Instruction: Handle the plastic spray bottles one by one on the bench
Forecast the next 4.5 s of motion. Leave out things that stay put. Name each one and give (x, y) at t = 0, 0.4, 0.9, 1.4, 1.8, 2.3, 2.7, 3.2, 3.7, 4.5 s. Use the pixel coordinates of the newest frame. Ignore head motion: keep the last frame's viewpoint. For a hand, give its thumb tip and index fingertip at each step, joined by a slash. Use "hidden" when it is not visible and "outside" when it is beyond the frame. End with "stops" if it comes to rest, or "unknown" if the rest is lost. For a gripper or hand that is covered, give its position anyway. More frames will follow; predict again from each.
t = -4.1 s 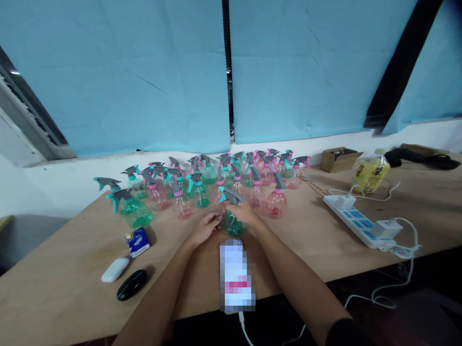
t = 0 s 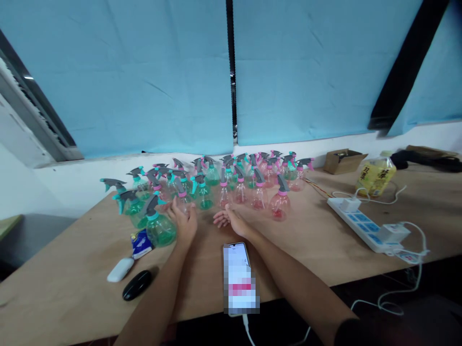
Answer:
pink spray bottle: (184, 205) (187, 204) (193, 205) (221, 210) (237, 217) (238, 220) (237, 221) (233, 215) (233, 210) (217, 215)
left hand: (193, 206)/(176, 197) (195, 207)/(177, 199) (202, 210)/(185, 202) (224, 217)/(213, 204) (227, 218)/(230, 213) (219, 214)/(220, 217) (219, 215)/(220, 218) (220, 216)/(221, 219) (217, 213)/(219, 218) (223, 236)/(229, 232)
right hand: (229, 204)/(214, 220) (227, 205)/(214, 220) (226, 206)/(214, 221) (225, 206)/(229, 193) (231, 201)/(228, 196) (231, 207)/(227, 206) (230, 208)/(222, 205) (227, 205)/(221, 204) (227, 203)/(223, 204) (209, 206)/(203, 202)

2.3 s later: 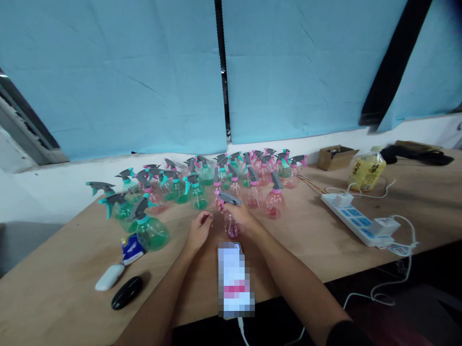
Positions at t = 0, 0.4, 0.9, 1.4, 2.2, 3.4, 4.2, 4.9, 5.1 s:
pink spray bottle: (232, 221) (231, 222) (228, 216) (227, 213) (212, 218) (178, 210) stops
green spray bottle: (199, 195) (199, 195) (199, 195) (199, 195) (199, 195) (196, 196) (208, 208) (221, 216) (225, 218)
left hand: (213, 215)/(214, 218) (213, 216)/(214, 219) (214, 217)/(215, 220) (211, 215)/(213, 219) (217, 238)/(222, 234) (209, 225)/(210, 219) (208, 226)/(210, 229) (207, 221)/(209, 224) (207, 220)/(209, 224)
right hand: (225, 208)/(220, 207) (223, 208)/(216, 206) (221, 206)/(214, 205) (221, 203)/(216, 205) (202, 208)/(196, 203) (192, 186)/(191, 169) (204, 189)/(205, 188) (213, 201)/(205, 199) (217, 204)/(210, 205)

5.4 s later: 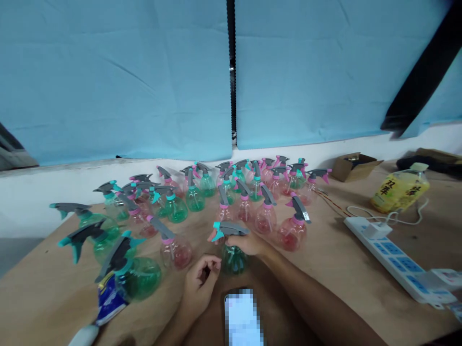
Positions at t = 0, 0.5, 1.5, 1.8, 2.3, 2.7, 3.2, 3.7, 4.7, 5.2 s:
green spray bottle: (234, 254) (235, 247) (235, 247) (232, 243) (206, 239) (196, 231) stops
pink spray bottle: (224, 211) (224, 211) (224, 211) (224, 211) (224, 211) (226, 215) (226, 218) (232, 239) (235, 243) (234, 243)
left hand: (218, 265)/(219, 266) (219, 266)/(221, 268) (222, 270)/(224, 271) (225, 271)/(228, 269) (216, 263)/(218, 255) (213, 256)/(206, 240) (214, 256)/(208, 243) (215, 257)/(210, 244) (221, 261)/(223, 266) (222, 261)/(224, 267)
right hand: (229, 244)/(217, 245) (230, 237)/(220, 237) (228, 238)/(217, 238) (224, 233)/(217, 226) (209, 248)/(207, 226) (226, 220)/(236, 202) (222, 224)/(231, 200) (223, 224)/(217, 220) (230, 234)/(221, 234) (229, 235)/(219, 234)

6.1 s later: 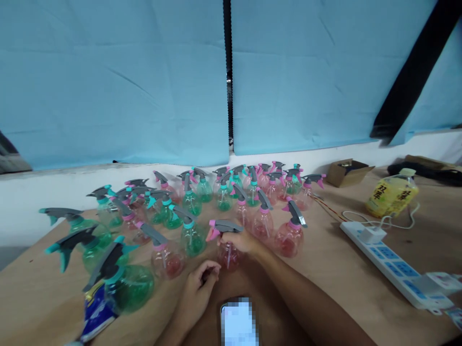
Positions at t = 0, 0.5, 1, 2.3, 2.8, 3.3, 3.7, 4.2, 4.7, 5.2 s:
pink spray bottle: (229, 250) (226, 235) (222, 226) (214, 222) stops
pink spray bottle: (242, 210) (242, 210) (242, 210) (239, 214) (237, 227) (237, 245) (235, 249) (238, 244) (233, 250) (232, 248)
right hand: (221, 241)/(212, 241) (221, 235)/(224, 213) (212, 235)/(221, 221) (235, 212)/(243, 196) (232, 216)/(232, 204) (231, 235)/(225, 234) (228, 239)/(221, 240) (232, 234)/(225, 235) (226, 238)/(218, 239) (224, 233)/(221, 235)

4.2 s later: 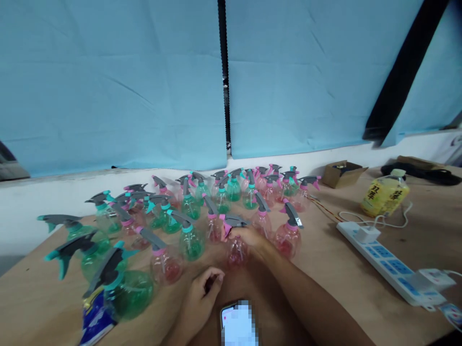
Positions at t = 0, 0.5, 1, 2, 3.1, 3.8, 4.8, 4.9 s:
pink spray bottle: (238, 246) (232, 252) (231, 250) (239, 218) (234, 222) stops
pink spray bottle: (262, 222) (262, 222) (262, 222) (262, 222) (262, 223) (237, 247) (226, 258) (227, 256)
right hand: (231, 236)/(224, 237) (226, 241)/(218, 242) (223, 236)/(221, 238) (236, 217)/(242, 202) (255, 206)/(253, 187) (225, 226)/(218, 216) (214, 252)/(211, 251) (217, 249)/(211, 248)

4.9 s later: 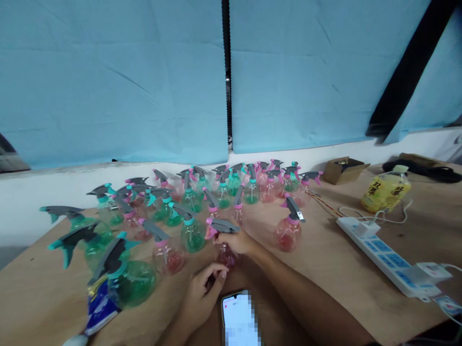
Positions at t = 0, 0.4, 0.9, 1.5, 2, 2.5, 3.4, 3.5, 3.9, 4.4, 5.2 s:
pink spray bottle: (227, 247) (229, 247) (230, 247) (229, 248) (249, 240) (262, 222) (256, 213) stops
pink spray bottle with sticker: (289, 230) (289, 230) (289, 230) (289, 230) (289, 230) (289, 230) (289, 230) (289, 230) (289, 230) (281, 244) (236, 251)
left hand: (224, 273)/(228, 276) (225, 274)/(228, 278) (225, 274)/(228, 278) (226, 275)/(229, 279) (227, 277)/(229, 282) (226, 276)/(229, 279) (227, 277)/(230, 281) (227, 277)/(231, 281) (228, 279)/(232, 283) (228, 277)/(231, 280) (228, 281)/(230, 289)
right hand: (218, 241)/(212, 240) (220, 239)/(215, 237) (221, 239)/(215, 237) (220, 239)/(215, 240) (247, 230)/(247, 217) (257, 212)/(262, 201) (251, 205)/(265, 191) (252, 207)/(266, 191) (284, 220)/(283, 203) (277, 228)/(276, 214) (229, 242)/(225, 242)

